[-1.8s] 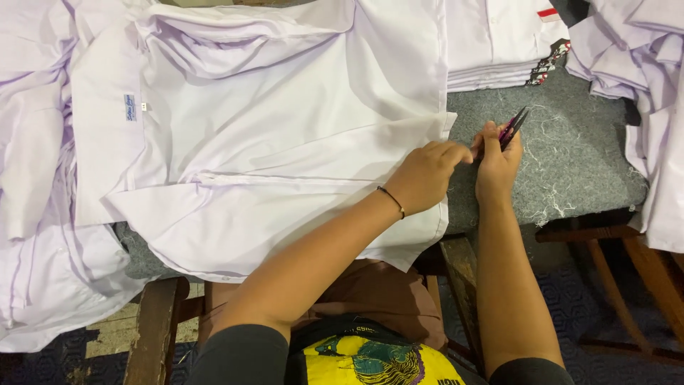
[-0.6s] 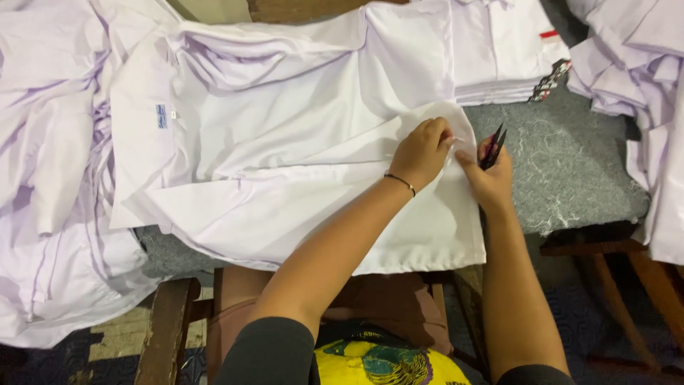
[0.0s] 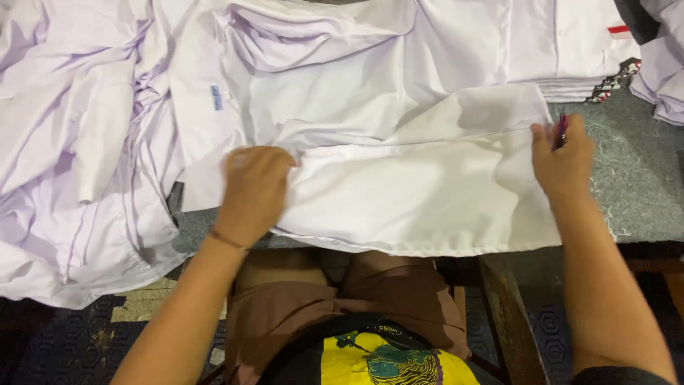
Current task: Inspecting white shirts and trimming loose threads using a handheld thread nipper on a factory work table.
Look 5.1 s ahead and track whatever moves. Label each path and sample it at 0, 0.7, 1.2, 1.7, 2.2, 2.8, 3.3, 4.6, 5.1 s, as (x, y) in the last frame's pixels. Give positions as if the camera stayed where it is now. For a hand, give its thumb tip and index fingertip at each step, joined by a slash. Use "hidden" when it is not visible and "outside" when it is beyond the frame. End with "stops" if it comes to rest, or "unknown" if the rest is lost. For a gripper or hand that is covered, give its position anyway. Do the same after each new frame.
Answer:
white shirt with blue collar label: (363, 120) (375, 119) (364, 124) (361, 126) (358, 131) (357, 132) (360, 132) (358, 133) (358, 137)
pink and black thread nipper: (561, 130) (534, 151) (458, 215) (457, 213) (344, 202) (347, 203) stops
left hand: (288, 171)/(297, 166) (246, 220)/(248, 198) (224, 207)/(231, 211) (235, 232)/(228, 228) (283, 229)/(282, 227) (282, 220)/(282, 208) (272, 207)/(273, 209) (208, 226)/(199, 197) (274, 233)/(250, 185)
right hand: (537, 127)/(555, 138) (507, 165)/(515, 159) (440, 232)/(455, 225) (439, 239)/(458, 226) (331, 207)/(323, 197) (333, 206)/(333, 208) (333, 207)/(335, 209) (333, 205)/(348, 213) (333, 204)/(348, 212)

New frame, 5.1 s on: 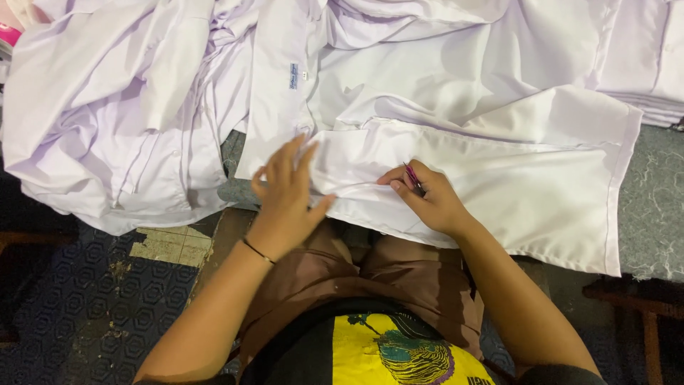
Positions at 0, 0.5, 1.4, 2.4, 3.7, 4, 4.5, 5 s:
white shirt with blue collar label: (440, 115) (439, 118) (442, 118) (445, 97) stops
pink and black thread nipper: (414, 179) (448, 152) (509, 189) (519, 150) (463, 170) (471, 171) (533, 158) (549, 221)
left hand: (330, 199)/(318, 145) (416, 234)/(420, 230) (392, 184)/(386, 180) (413, 166)/(430, 167) (424, 169)/(419, 176) (413, 159)/(413, 172) (432, 194)/(434, 193) (405, 175)/(409, 171)
right hand: (395, 181)/(409, 192) (419, 161)/(433, 171) (475, 222)/(490, 189) (477, 158)/(504, 161) (474, 170)/(466, 173) (467, 170)/(462, 170) (505, 156)/(513, 163) (511, 230)/(537, 228)

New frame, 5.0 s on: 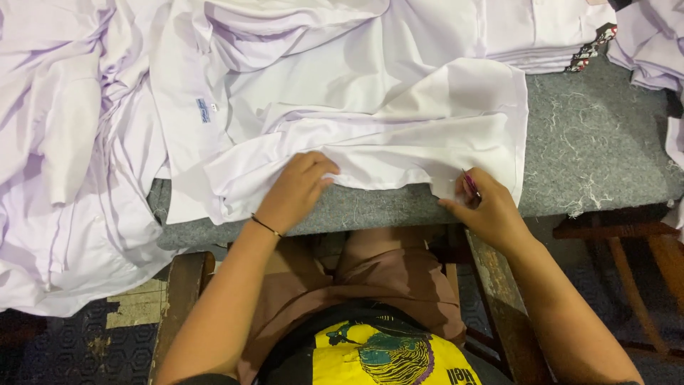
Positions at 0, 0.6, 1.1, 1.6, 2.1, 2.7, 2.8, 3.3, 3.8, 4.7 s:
pink and black thread nipper: (471, 186) (447, 178) (451, 174) (448, 177) (449, 177) (448, 179) (447, 178) (441, 181) (439, 183) (424, 180)
left hand: (330, 179)/(334, 174) (381, 187)/(386, 178) (401, 191)/(398, 181) (397, 180)/(391, 180) (391, 181)/(390, 181) (393, 180)/(391, 179) (393, 180)/(390, 181) (385, 171)/(383, 178) (382, 167)/(383, 177) (390, 192)/(390, 162)
right hand: (443, 203)/(464, 196) (418, 190)/(442, 188) (416, 196)/(443, 187) (417, 194)/(442, 189) (417, 189)/(441, 189) (417, 190)/(441, 190) (419, 189)/(441, 190) (416, 189)/(438, 190) (415, 194)/(428, 190) (409, 185)/(418, 181)

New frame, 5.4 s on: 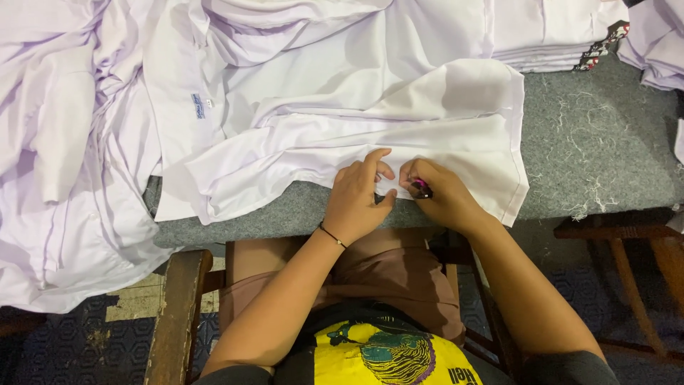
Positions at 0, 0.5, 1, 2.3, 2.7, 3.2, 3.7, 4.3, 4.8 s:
pink and black thread nipper: (420, 187) (441, 167) (430, 163) (425, 186) (425, 184) (425, 184) (428, 178) (428, 178) (426, 192)
left hand: (392, 195)/(390, 154) (396, 193)/(396, 153) (397, 188)/(396, 166) (396, 180)/(382, 147) (397, 180)/(383, 153) (398, 177)/(382, 156) (386, 171)/(381, 155) (396, 194)/(397, 176) (393, 198)/(393, 188)
right hand: (404, 188)/(416, 187) (413, 172)/(433, 177) (414, 173)/(424, 171) (418, 190)/(416, 182) (419, 189)/(418, 185) (420, 188)/(420, 185) (423, 179)/(420, 174) (423, 181)/(420, 172) (419, 196)/(417, 181)

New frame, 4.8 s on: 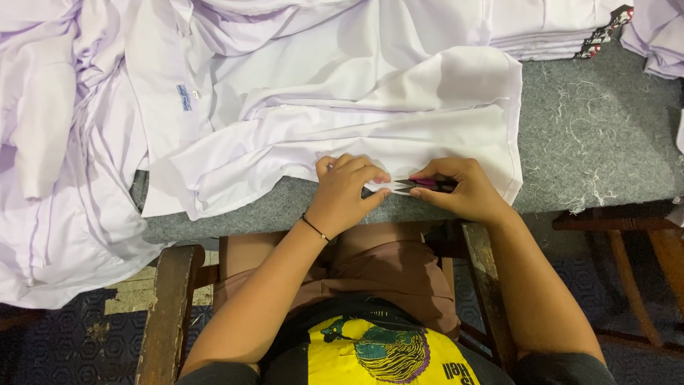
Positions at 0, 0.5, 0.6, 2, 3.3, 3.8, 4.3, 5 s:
pink and black thread nipper: (420, 186) (417, 187) (418, 187) (417, 187) (425, 180) (426, 181) (443, 158) (544, 158)
left hand: (386, 193)/(386, 182) (385, 190)/(382, 183) (385, 190)/(382, 182) (385, 190)/(380, 186) (386, 192)/(387, 186) (377, 173)/(382, 178) (390, 184)/(381, 189) (392, 209)/(397, 217)
right hand: (412, 191)/(411, 175) (409, 190)/(408, 179) (408, 189)/(408, 180) (408, 189)/(406, 181) (409, 183)/(410, 171) (412, 182)/(411, 171) (447, 149)/(436, 146) (509, 166)/(537, 173)

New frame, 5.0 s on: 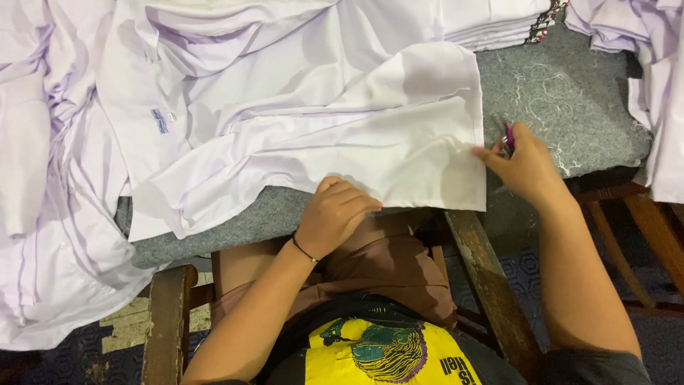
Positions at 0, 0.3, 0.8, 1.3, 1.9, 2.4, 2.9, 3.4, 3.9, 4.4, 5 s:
white shirt with blue collar label: (296, 104) (295, 104) (294, 102) (305, 92) (310, 83) (305, 81) (299, 90) (290, 105) (286, 110) (292, 103) (277, 97)
pink and black thread nipper: (507, 138) (498, 141) (492, 133) (509, 82) (521, 74) (498, 98) (320, 156) (347, 171) (342, 153) (191, 159) (201, 165)
left hand: (372, 203)/(377, 209) (369, 206)/(370, 203) (318, 191)/(317, 177) (284, 189)/(293, 169) (212, 223)/(213, 200) (199, 232)/(191, 199) (177, 224)/(209, 198) (158, 257)/(179, 252) (182, 249)/(188, 224) (189, 203)/(187, 201) (170, 189)/(175, 195)
right hand: (476, 149)/(502, 152) (480, 161)/(493, 156) (475, 150)/(493, 142) (498, 89)/(508, 92) (512, 79)/(523, 87) (474, 96)/(482, 97) (309, 160)/(314, 154) (338, 188)/(347, 176) (319, 172)/(334, 166) (175, 174)/(199, 171) (192, 178)/(197, 167)

